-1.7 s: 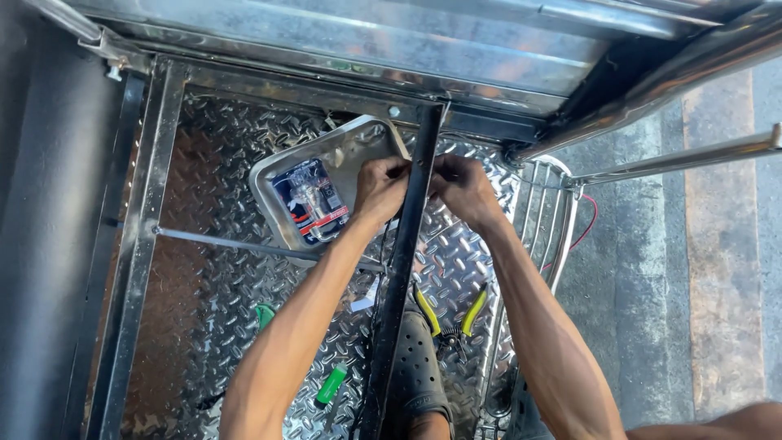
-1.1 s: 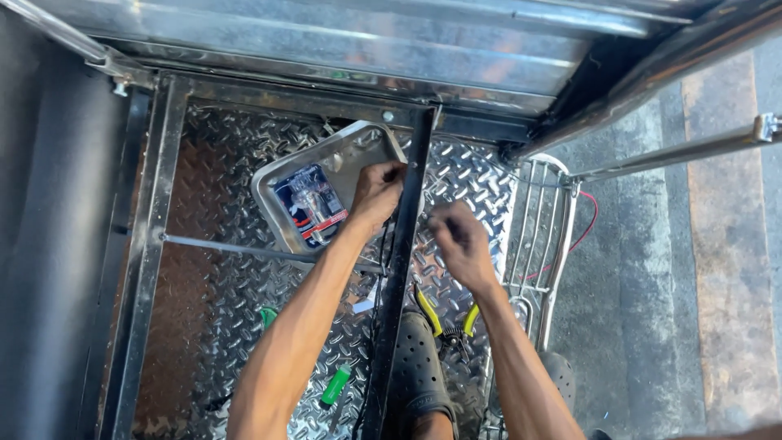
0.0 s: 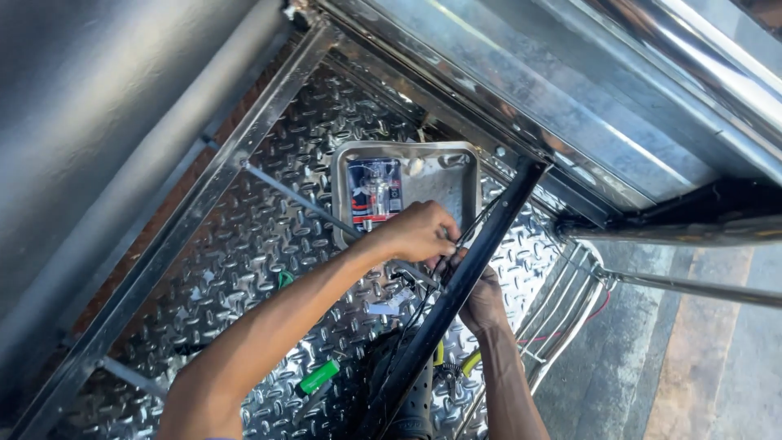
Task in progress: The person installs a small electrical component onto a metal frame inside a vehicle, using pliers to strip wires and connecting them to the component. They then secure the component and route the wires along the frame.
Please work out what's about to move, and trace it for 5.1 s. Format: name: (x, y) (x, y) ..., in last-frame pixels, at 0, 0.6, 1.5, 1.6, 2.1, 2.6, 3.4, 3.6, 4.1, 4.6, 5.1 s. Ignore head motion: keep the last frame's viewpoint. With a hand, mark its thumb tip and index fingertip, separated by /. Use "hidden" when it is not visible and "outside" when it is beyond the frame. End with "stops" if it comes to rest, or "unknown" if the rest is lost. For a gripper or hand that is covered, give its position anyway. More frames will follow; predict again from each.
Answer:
left hand: (450, 252)/(456, 244) (447, 260)/(455, 254) (448, 263)/(454, 252) (449, 261)/(456, 255) (450, 259)/(453, 239) (455, 257)/(457, 247) (465, 259)/(473, 254) (462, 259)/(471, 252) (461, 254)/(464, 247) (456, 251)/(460, 248) (456, 249)/(459, 245)
right hand: (458, 265)/(457, 264) (463, 262)/(462, 257) (459, 266)/(458, 253) (459, 266)/(458, 252) (470, 268)/(469, 250) (470, 262)/(470, 239) (485, 266)/(486, 252) (480, 258)/(478, 249) (474, 255)/(471, 259) (475, 261)/(475, 257) (461, 243)/(468, 238)

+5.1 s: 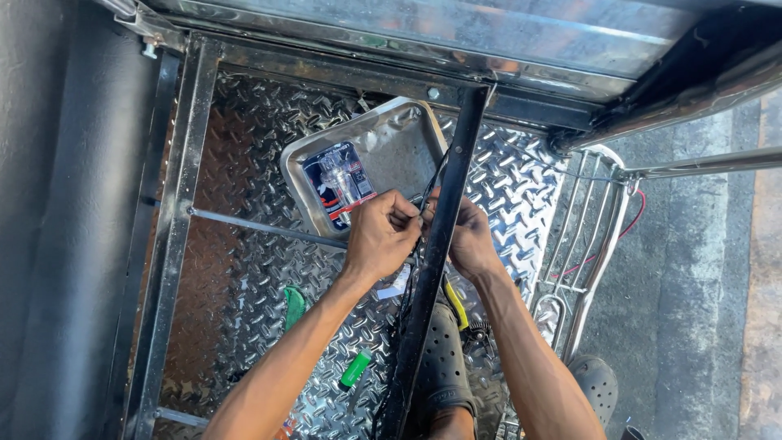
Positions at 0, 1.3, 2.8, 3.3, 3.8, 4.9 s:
left hand: (413, 221)/(416, 215) (419, 223)/(410, 213) (420, 231)/(425, 214) (416, 222)/(426, 212) (422, 236)/(421, 221) (420, 219)/(415, 206)
right hand: (421, 211)/(429, 202) (422, 217)/(431, 209) (439, 218)/(436, 215) (420, 217)/(427, 220) (422, 205)/(428, 211) (422, 219)/(426, 224)

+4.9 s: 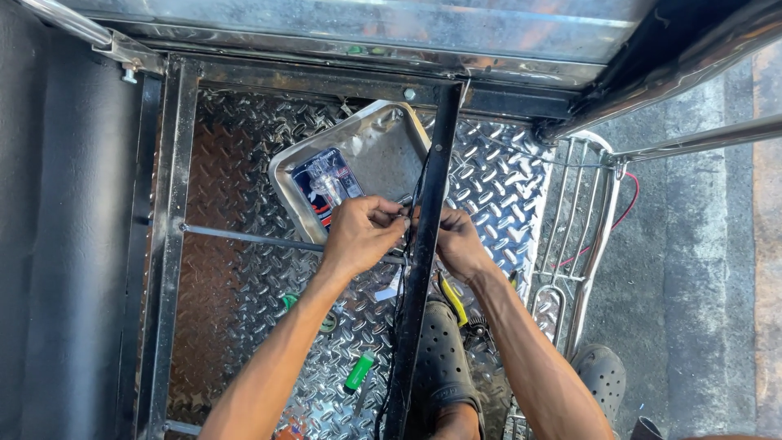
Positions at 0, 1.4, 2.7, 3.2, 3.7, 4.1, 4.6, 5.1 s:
thin black electrical wire: (409, 213) (412, 209) (418, 155) (467, 117) (485, 116) (495, 117) (494, 119) (489, 127)
left hand: (406, 219)/(401, 207) (417, 222)/(410, 213) (435, 145)/(439, 133) (438, 106)/(440, 112) (428, 103)/(444, 102) (440, 103)/(448, 107) (408, 103)/(426, 106) (493, 172)/(490, 171)
right hand: (406, 219)/(411, 224) (420, 231)/(418, 230) (481, 112)/(480, 115) (482, 107)/(478, 117) (533, 115)/(541, 121) (546, 116)/(546, 121) (540, 117)/(538, 119) (536, 113)/(529, 118)

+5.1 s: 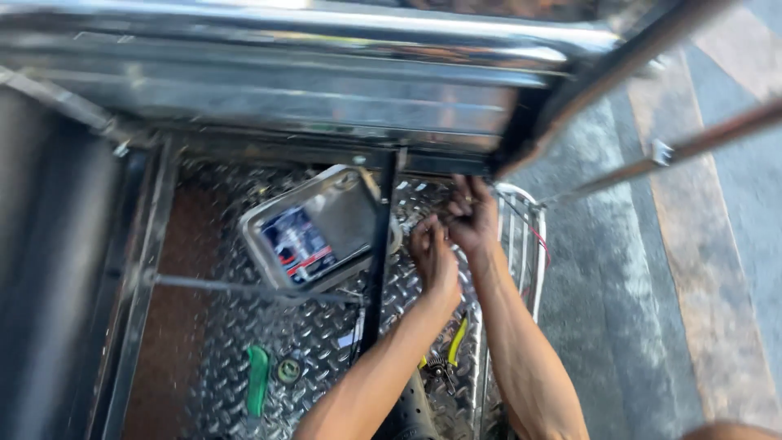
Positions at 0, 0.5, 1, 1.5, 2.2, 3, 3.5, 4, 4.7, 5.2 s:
thin black electrical wire: (434, 183) (445, 181) (453, 180) (443, 180) (442, 179) (445, 179) (447, 175) stops
left hand: (435, 218)/(435, 218) (436, 162)/(435, 168) (437, 156)/(443, 161) (427, 162)/(430, 167) (427, 168)/(429, 163) (429, 162)/(429, 161) (436, 168)/(437, 173) (444, 157)/(436, 172) (443, 169)/(441, 171) (442, 180)/(439, 174)

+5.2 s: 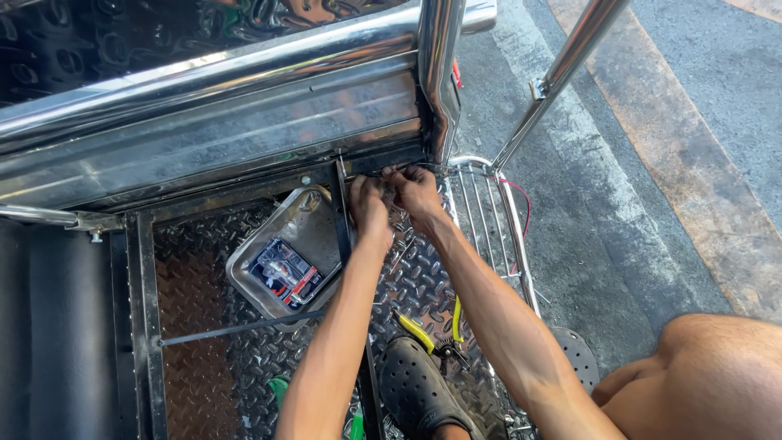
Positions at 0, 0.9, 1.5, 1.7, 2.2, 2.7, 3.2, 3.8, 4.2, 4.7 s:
small silver metal clip: hidden hidden hidden hidden (405, 206) (393, 197) (389, 202) (398, 199) stops
left hand: (376, 181)/(374, 176) (379, 185)/(374, 185) (377, 186)/(384, 182) (376, 186)/(384, 180) (379, 187)/(389, 177) (393, 204)/(385, 200) (388, 212)/(379, 204) (389, 206)/(386, 196) stops
right hand: (385, 169)/(389, 181) (396, 167)/(398, 176) (404, 169)/(404, 176) (409, 165)/(400, 171) (409, 208)/(415, 173) (397, 204)/(419, 176) (397, 200)/(394, 194) (406, 201)/(408, 188) (407, 199)/(409, 188) (397, 198)/(404, 186)

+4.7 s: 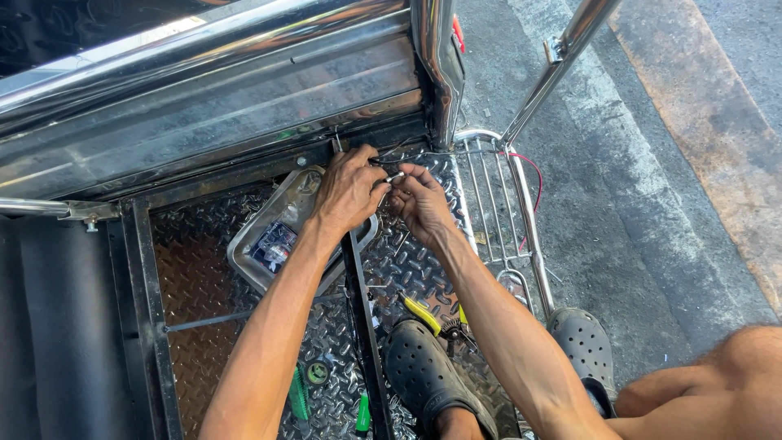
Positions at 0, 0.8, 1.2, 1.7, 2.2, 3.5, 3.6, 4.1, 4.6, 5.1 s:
small silver metal clip: (395, 177) (393, 176) (394, 175) (393, 173) (394, 172) (391, 177) (391, 177) (394, 177) (385, 163) (387, 155)
left hand: (385, 187)/(383, 180) (384, 186)/(382, 180) (384, 185)/(383, 180) (385, 183)/(382, 180) (386, 183)/(383, 180) (384, 178)/(382, 179) (384, 178)/(378, 183) (380, 181)/(375, 177) (372, 171)/(381, 155) (377, 163)/(383, 156)
right hand: (395, 181)/(401, 167) (395, 181)/(403, 168) (393, 179)/(401, 168) (393, 180)/(400, 162) (397, 181)/(400, 161) (388, 183)/(387, 173) (385, 182)/(385, 173) (387, 181)/(392, 174) (387, 169)/(388, 161) (387, 159)/(389, 153)

